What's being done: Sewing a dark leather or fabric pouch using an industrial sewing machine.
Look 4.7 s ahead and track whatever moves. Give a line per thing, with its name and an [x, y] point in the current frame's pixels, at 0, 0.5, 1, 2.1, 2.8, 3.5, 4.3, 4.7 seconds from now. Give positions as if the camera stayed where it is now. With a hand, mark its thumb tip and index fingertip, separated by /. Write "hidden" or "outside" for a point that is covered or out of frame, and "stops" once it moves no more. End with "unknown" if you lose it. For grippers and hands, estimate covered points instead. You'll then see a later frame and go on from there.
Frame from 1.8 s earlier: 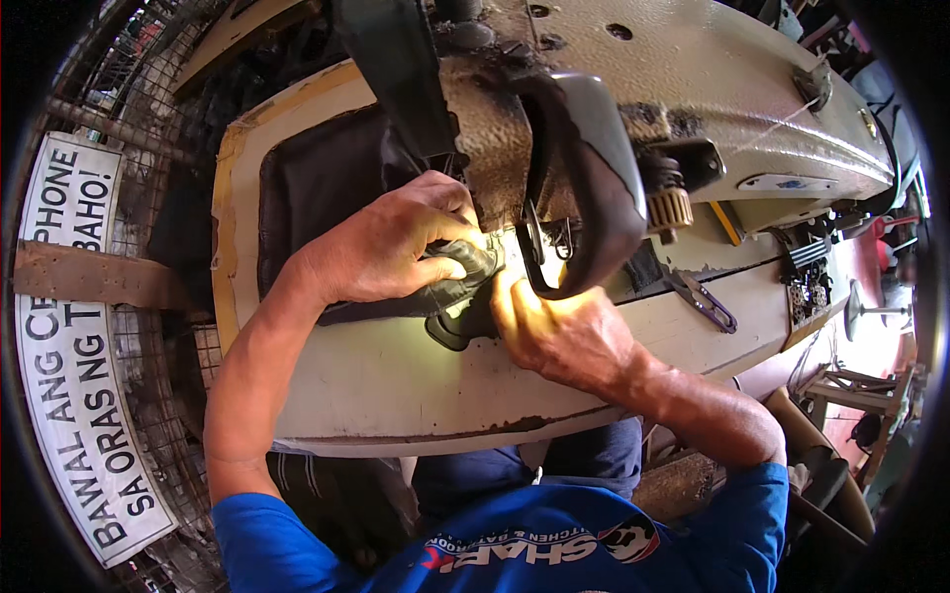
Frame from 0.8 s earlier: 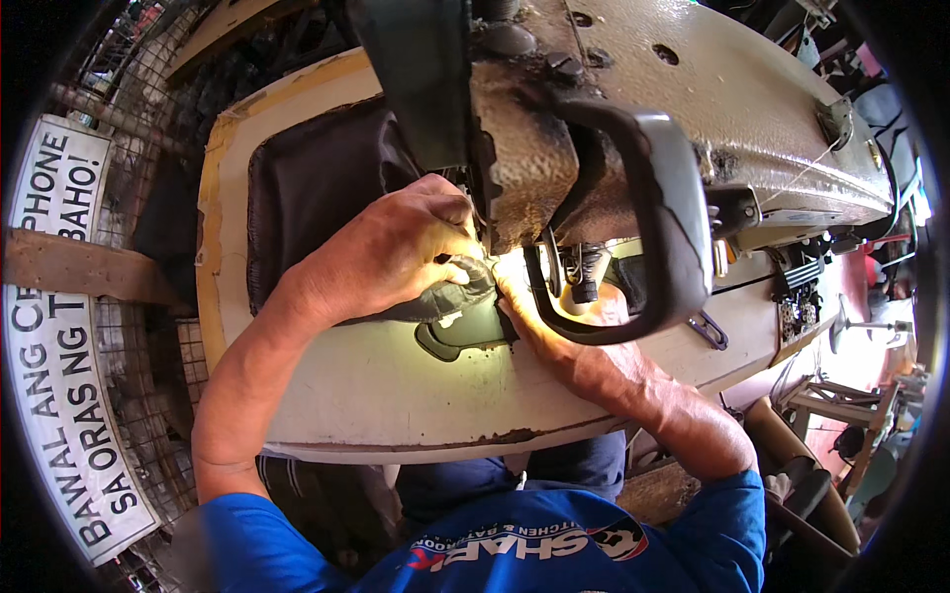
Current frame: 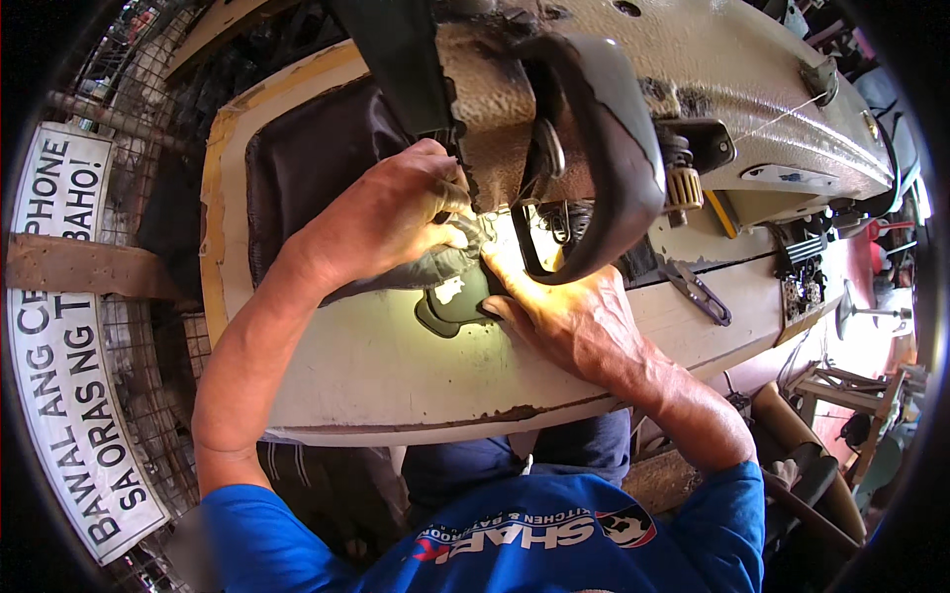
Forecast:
dark fabric pouch: [334, 178] [332, 181] [338, 180] [339, 177] [340, 180] [325, 206] stops
left hand: [450, 230]/[463, 208] [452, 241]/[466, 219] [451, 254]/[473, 233] [456, 241]/[470, 223] [444, 241]/[469, 220] [446, 229]/[459, 211] [455, 233]/[473, 208] [443, 240]/[467, 224]
right hand: [498, 304]/[496, 249] [498, 304]/[497, 253] [513, 314]/[501, 278] [493, 327]/[496, 293] [493, 318]/[499, 277] [473, 337]/[486, 267] [454, 329]/[479, 261] [452, 330]/[475, 259]

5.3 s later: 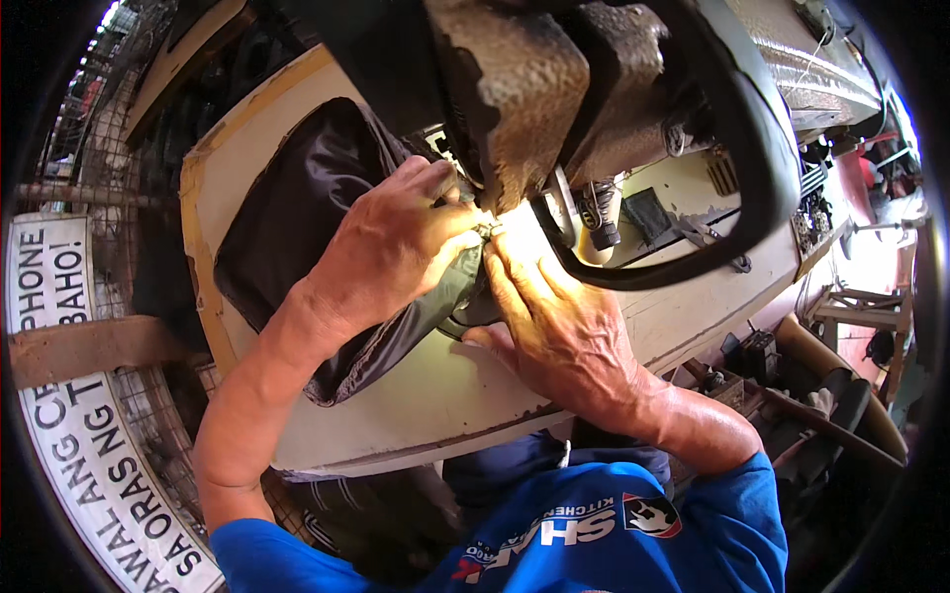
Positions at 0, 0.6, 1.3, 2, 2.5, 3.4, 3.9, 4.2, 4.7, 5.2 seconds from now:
dark fabric pouch: [324, 237] [339, 264] [340, 261] [330, 257] [332, 259] [339, 282] [345, 295] [350, 303] [368, 314] [385, 328]
sewing machine handwheel: hidden [888, 138] [888, 138] [888, 138] [888, 138] [888, 138] [888, 138] [888, 138] [861, 80] [870, 90]
left hand: [447, 249]/[478, 223] [467, 240]/[469, 220] [462, 236]/[468, 219] [465, 240]/[466, 220] [470, 245]/[476, 221] [462, 231]/[461, 211] [471, 226]/[461, 205] [474, 222]/[464, 205] [465, 217]/[458, 199] [469, 222]/[453, 197]
right hand: [478, 341]/[495, 252] [502, 337]/[504, 267] [494, 344]/[482, 280] [484, 334]/[491, 260] [490, 335]/[488, 255] [541, 369]/[537, 327] [671, 293]/[677, 245] unknown

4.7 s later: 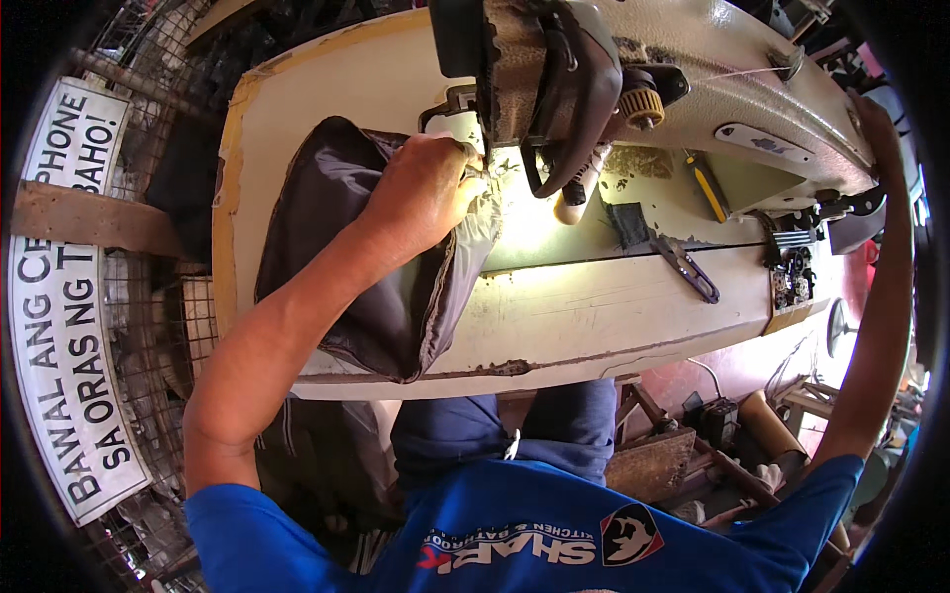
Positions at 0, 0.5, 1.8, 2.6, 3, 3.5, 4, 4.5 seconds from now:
dark fabric pouch: [368, 245] [379, 260] [373, 256] [375, 243] [371, 240] [372, 256] [388, 271] [387, 273]
sewing machine handwheel: [876, 170] [879, 177] [869, 203] stops
left hand: [476, 186]/[474, 170] [478, 190]/[470, 167] [438, 240]/[471, 218] [426, 230]/[486, 224] [426, 229]/[478, 225] [435, 237]/[494, 222] [440, 248]/[491, 219] [449, 257]/[488, 232]
right hand: [854, 107]/[851, 86] [881, 195]/[877, 188] [467, 371]/[467, 342] [414, 361]/[421, 338] [456, 331]/[461, 283] [480, 300]/[478, 265] [498, 313]/[491, 266] [507, 311]/[496, 261]

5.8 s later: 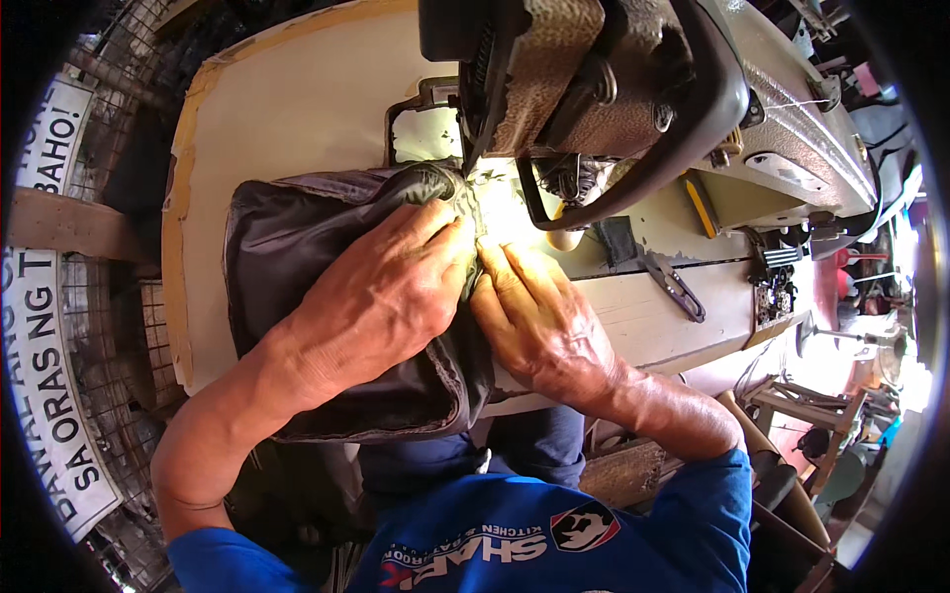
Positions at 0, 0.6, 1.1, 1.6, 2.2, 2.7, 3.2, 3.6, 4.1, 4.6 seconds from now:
dark fabric pouch: [356, 296] [357, 285] [365, 295] [357, 290] [357, 285] [361, 278] [363, 284] [353, 271] [354, 269] [363, 254]
left hand: [440, 283]/[468, 237] [441, 260]/[462, 238] [419, 263]/[468, 225] [433, 262]/[462, 233] [437, 249]/[449, 236] [440, 237]/[459, 218] [415, 261]/[453, 253] [443, 326]/[466, 285] [448, 354]/[458, 296] [449, 350]/[465, 289]
right hand: [492, 326]/[482, 277] [507, 326]/[487, 274] [501, 330]/[483, 273] [493, 311]/[473, 269] [510, 293]/[491, 264] [517, 325]/[499, 273] [498, 363]/[494, 308] [501, 362]/[494, 312] [522, 361]/[507, 330] [504, 249]/[505, 250]

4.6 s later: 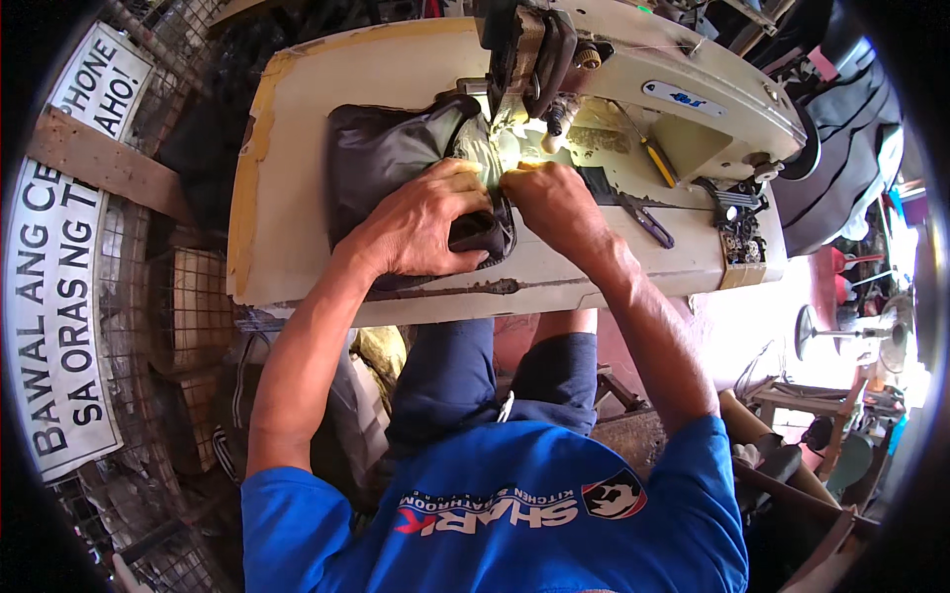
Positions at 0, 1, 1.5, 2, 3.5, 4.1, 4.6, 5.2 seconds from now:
left hand: [475, 255]/[488, 207] [481, 258]/[484, 208] [481, 258]/[491, 208] [483, 255]/[495, 207] [488, 228]/[490, 182] [489, 242]/[496, 201] [493, 244]/[501, 201] [472, 254]/[502, 217]
right hand: [515, 190]/[516, 193] [597, 215]/[599, 210] [815, 119]/[820, 107] [793, 172]/[801, 155] [418, 297]/[415, 289] [437, 314]/[417, 279] [477, 377]/[474, 364] [541, 305]/[544, 284]

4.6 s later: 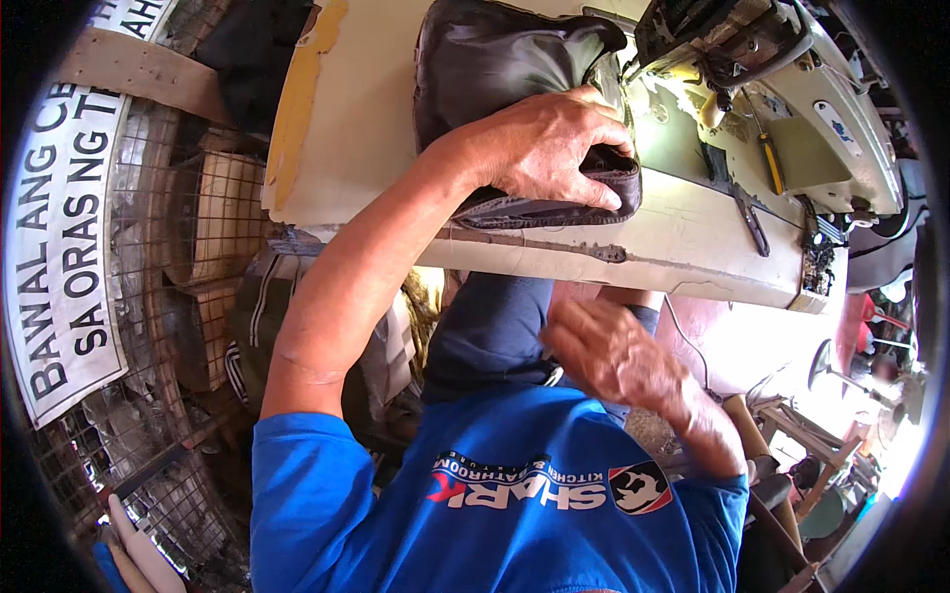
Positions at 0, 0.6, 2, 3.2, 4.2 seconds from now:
dark fabric pouch: [522, 111] [537, 106] [535, 103] stops
left hand: [609, 202]/[624, 156] [583, 208]/[626, 175] [569, 206]/[615, 165] [580, 211]/[609, 164] [584, 212]/[615, 167]
right hand: [554, 348]/[556, 334] [641, 283]/[652, 262] [615, 196]/[626, 191] [635, 185]/[630, 158] [701, 290]/[704, 285]

